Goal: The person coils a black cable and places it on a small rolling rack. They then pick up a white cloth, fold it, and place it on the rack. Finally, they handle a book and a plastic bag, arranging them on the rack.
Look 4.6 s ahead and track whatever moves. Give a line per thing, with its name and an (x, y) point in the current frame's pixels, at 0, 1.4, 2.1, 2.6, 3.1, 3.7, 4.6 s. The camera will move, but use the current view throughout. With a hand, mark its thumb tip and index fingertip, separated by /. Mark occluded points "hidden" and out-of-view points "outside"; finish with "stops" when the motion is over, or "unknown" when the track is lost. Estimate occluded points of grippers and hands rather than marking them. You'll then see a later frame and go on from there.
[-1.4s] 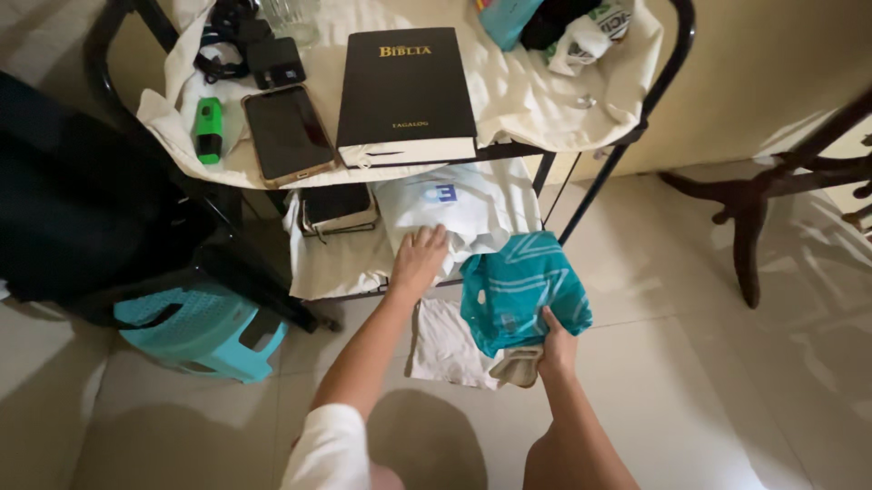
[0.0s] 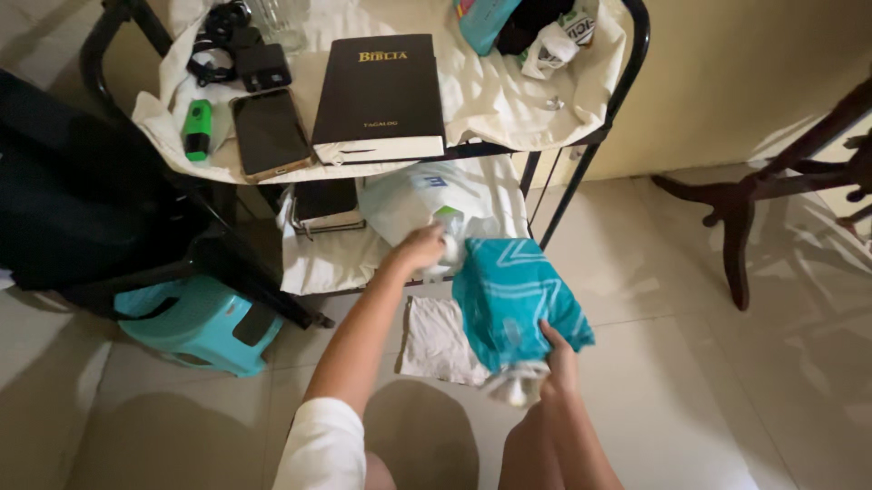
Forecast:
teal plastic bag: (520, 299) (465, 254) (455, 216) (443, 208) (418, 246) (419, 200) (411, 197)
white plastic bag with blue logo: (425, 207) (401, 207) (398, 209) (425, 196) (418, 202) (411, 261) (434, 252)
small striped white cloth: (515, 385) (469, 327) (442, 278) (491, 215) (475, 238) stops
left hand: (441, 243)/(439, 231) (490, 261)/(500, 241) (448, 252)/(459, 223) (411, 198)/(407, 185) (378, 217)/(377, 204) (403, 212)/(360, 158) (375, 206)/(368, 188)
right hand: (540, 321)/(531, 316) (488, 271)/(486, 266) (448, 237)/(454, 225) (493, 231)/(510, 216) (442, 270)/(453, 279) (430, 231)/(443, 206) (402, 241)/(426, 211)

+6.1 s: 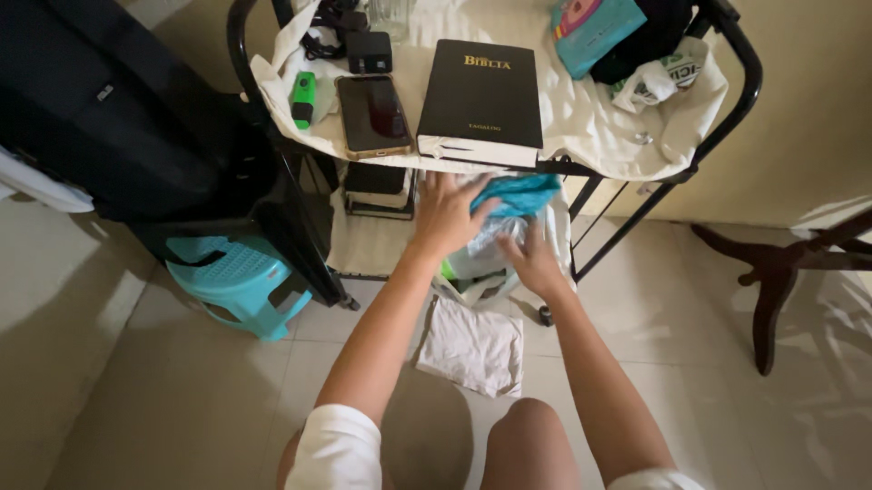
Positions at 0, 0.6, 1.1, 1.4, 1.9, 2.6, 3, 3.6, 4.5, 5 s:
teal plastic bag: (515, 195) (513, 234) (492, 252) (461, 336) (445, 355) (450, 393) (451, 387) stops
white plastic bag with blue logo: (484, 256) (491, 275) (523, 275) (482, 369) (469, 373) (468, 377) (469, 381) (466, 377) (465, 375) (464, 370)
left hand: (489, 207)/(481, 184) (498, 270)/(502, 223) (488, 182)/(507, 174) (468, 249)/(487, 226) (464, 344)/(471, 339) (475, 369)/(473, 336) (460, 356)/(466, 348) (461, 355)/(459, 357) (460, 350)/(458, 354) (440, 333)/(440, 333)
right hand: (497, 243)/(518, 212) (540, 271)/(549, 215) (573, 235)/(561, 225) (536, 255)/(534, 259) (498, 336)/(489, 339) (484, 355)/(476, 352) (481, 360)/(470, 358) (475, 375)/(467, 363) (469, 375)/(460, 360) (475, 415)/(461, 396)

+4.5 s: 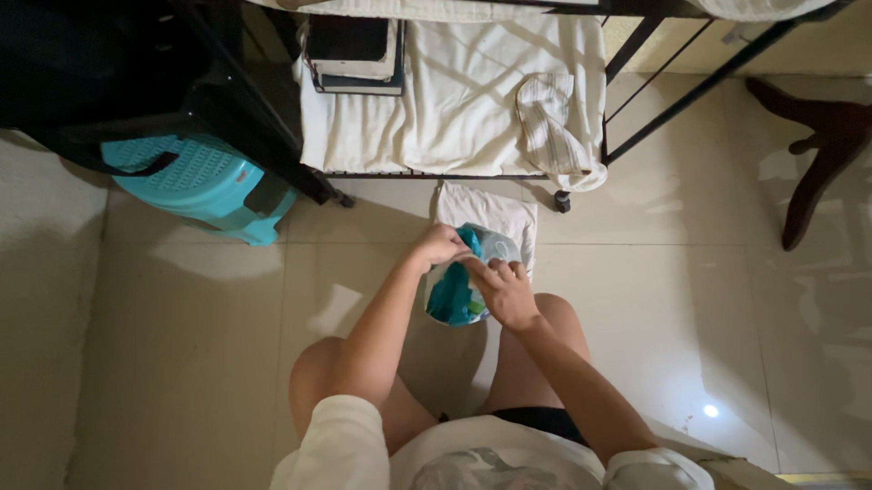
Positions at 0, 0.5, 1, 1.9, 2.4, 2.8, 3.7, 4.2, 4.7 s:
teal plastic bag: (452, 291) (452, 291) (457, 304) (483, 311) (488, 311) (486, 311) (477, 314) (473, 313) (466, 303)
white plastic bag with blue logo: (474, 276) (473, 272) (472, 280) (465, 292) (466, 291) (468, 289) (461, 289) (461, 288) (461, 279)
left hand: (467, 248)/(465, 251) (444, 231)/(444, 231) (471, 258)/(463, 251) (484, 264)/(488, 259) (485, 258)/(478, 257) (481, 274)/(473, 267) (469, 282)/(459, 265) (457, 264)/(456, 263) (436, 271)/(414, 261)
right hand: (480, 280)/(469, 265) (487, 320)/(471, 303) (516, 253)/(502, 259) (479, 263)/(471, 255) (487, 267)/(481, 269) (488, 267)/(483, 264) (475, 278)/(472, 267) (480, 282)/(490, 288) (486, 299)/(509, 297)

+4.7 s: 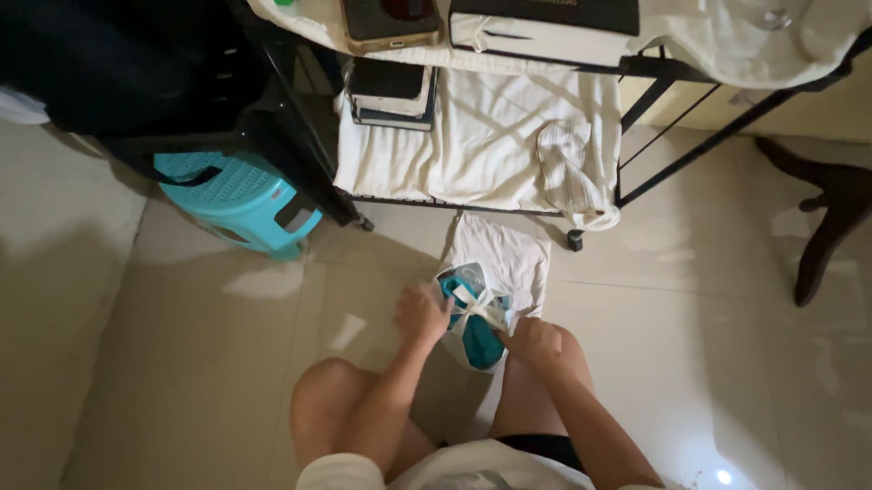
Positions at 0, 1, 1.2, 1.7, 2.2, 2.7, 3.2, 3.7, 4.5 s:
teal plastic bag: (477, 333) (526, 181) (563, 157) (540, 123) hidden hidden hidden hidden hidden
white plastic bag with blue logo: (474, 310) (548, 158) (568, 143) (526, 127) hidden hidden hidden hidden hidden
small striped white cloth: (567, 167) (567, 167) (567, 167) (567, 167) (567, 167) (567, 167) (567, 167) (567, 167) (587, 199)
stack of black books: (392, 93) (392, 93) (392, 93) (392, 93) (392, 93) (382, 93) (390, 100) (400, 105) (427, 208)
left hand: (451, 299)/(430, 288) (524, 139)/(524, 129) (511, 136)/(506, 123) (492, 236)/(479, 192) (496, 242)/(482, 191) (384, 106)/(361, 107) (390, 94)/(367, 93) (395, 97)/(391, 110) (404, 263)/(400, 258)
right hand: (497, 332)/(519, 332) (542, 202)/(557, 184) (549, 180)/(549, 168) (597, 85)/(586, 74) (545, 55)/(546, 46) (442, 142)/(436, 125) (459, 110)/(451, 116) (461, 130)/(463, 130) (577, 213)/(574, 222)

